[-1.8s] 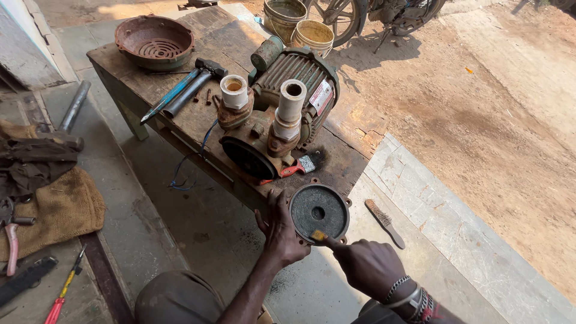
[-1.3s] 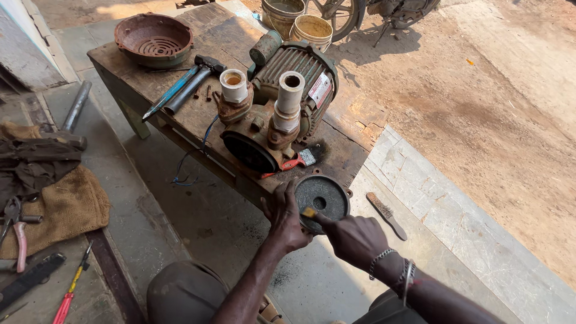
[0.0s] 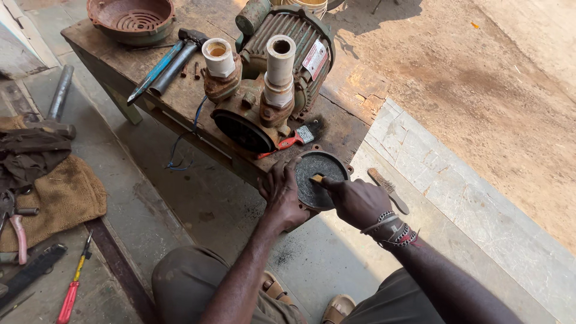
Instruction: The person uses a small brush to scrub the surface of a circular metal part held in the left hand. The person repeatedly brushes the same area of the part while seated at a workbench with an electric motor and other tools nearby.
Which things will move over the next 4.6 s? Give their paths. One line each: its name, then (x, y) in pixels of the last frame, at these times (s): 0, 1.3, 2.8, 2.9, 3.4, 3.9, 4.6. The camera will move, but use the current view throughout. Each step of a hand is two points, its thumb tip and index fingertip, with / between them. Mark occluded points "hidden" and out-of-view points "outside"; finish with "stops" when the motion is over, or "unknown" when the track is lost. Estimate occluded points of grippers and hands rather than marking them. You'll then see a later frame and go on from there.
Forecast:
round metal pump cover: (320, 180) (316, 178) (319, 174) (321, 174) (335, 177) (326, 191) (297, 174)
yellow flat metal scraper: (322, 182) (339, 204) (378, 178) (381, 168) (367, 168) (418, 164) (391, 164)
left hand: (311, 211)/(293, 154) (321, 220)/(282, 161) (316, 201)/(286, 149) (312, 179)/(285, 148) (333, 160)/(327, 151) (321, 212)/(331, 203) (285, 177)/(268, 172)
right hand: (331, 192)/(323, 181) (355, 221)/(341, 204) (378, 187)/(376, 187) (378, 175)/(372, 185) (359, 178)/(360, 170) (408, 168)/(402, 168) (393, 173)/(380, 174)

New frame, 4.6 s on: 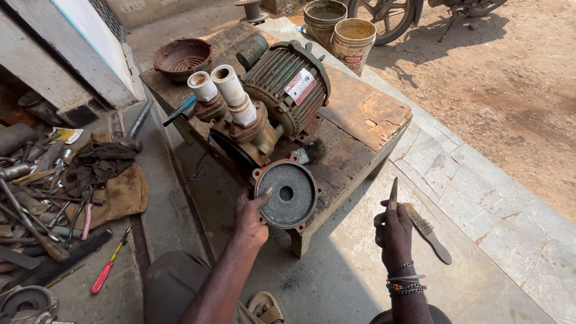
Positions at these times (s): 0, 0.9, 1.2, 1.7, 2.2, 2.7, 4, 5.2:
round metal pump cover: (286, 193) (286, 201) (285, 200) (287, 198) (283, 177) (282, 183) (282, 187) (281, 181)
yellow flat metal scraper: (393, 195) (360, 196) (359, 196) (361, 197) (360, 196) (361, 197) (305, 203) (305, 196)
left hand: (270, 193)/(261, 188) (266, 204)/(267, 201) (254, 201)/(261, 198) (270, 183)/(270, 181) (289, 173)/(268, 157) (291, 150)/(282, 146) (291, 143)/(298, 140) (276, 138)/(295, 136)
right hand: (394, 204)/(382, 206) (360, 206)/(356, 204) (359, 207)/(356, 205) (359, 208)/(357, 207) (358, 211)/(360, 206) (357, 217)/(362, 198) (304, 205)/(303, 196) (305, 198)/(303, 192)

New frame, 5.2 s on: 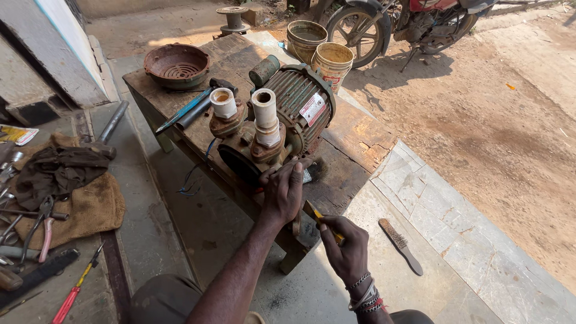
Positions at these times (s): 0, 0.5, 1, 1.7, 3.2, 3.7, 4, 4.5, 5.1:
yellow flat metal scraper: (321, 221) (322, 217) (319, 216) (314, 217) (322, 216) (318, 211) (313, 212) (315, 210) (321, 207)

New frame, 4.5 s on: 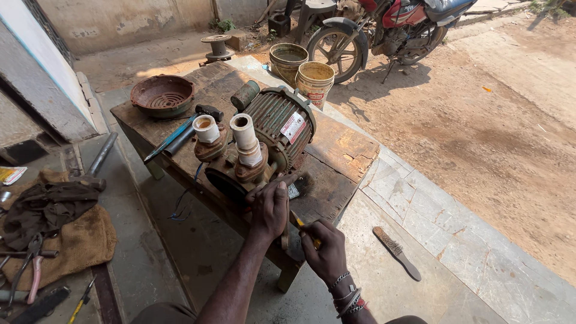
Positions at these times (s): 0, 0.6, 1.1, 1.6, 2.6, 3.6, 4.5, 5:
yellow flat metal scraper: (302, 227) (308, 224) (302, 234) (305, 234) (311, 237) (307, 232) (311, 224) (306, 222)

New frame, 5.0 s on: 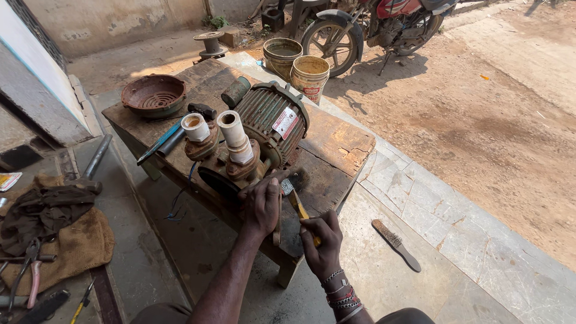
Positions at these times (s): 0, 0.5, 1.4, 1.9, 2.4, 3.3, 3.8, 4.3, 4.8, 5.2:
right hand: (302, 230)/(304, 228) (296, 234)/(298, 230) (301, 228)/(303, 224) (294, 231)/(295, 225) (304, 217)/(301, 213) (299, 224)/(298, 218) (296, 223)/(297, 218) (296, 224)/(298, 220) (301, 220)/(300, 215) (293, 225)/(293, 221)

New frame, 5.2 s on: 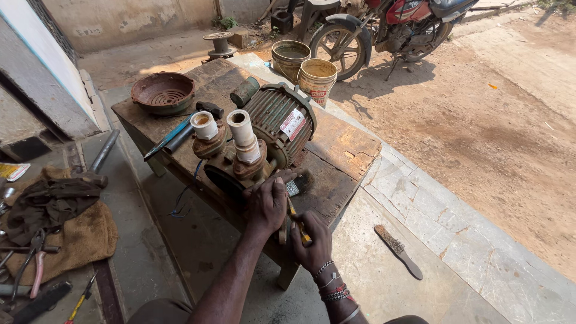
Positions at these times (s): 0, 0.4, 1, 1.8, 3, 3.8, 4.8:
yellow flat metal scraper: (298, 221) (303, 215) (302, 214) (304, 218) (299, 229) (301, 224) (309, 242)
left hand: (280, 177)/(292, 174) (278, 175)/(292, 172) (282, 176)/(295, 173) (282, 174)/(294, 172) (281, 175)/(293, 173) (278, 175)/(288, 171) (279, 200)/(273, 168)
right hand: (297, 224)/(297, 221) (299, 222)/(302, 219) (303, 222)/(305, 223) (300, 222)/(302, 221) (304, 228)/(306, 232) (298, 224)/(304, 227) (307, 251)/(309, 245)

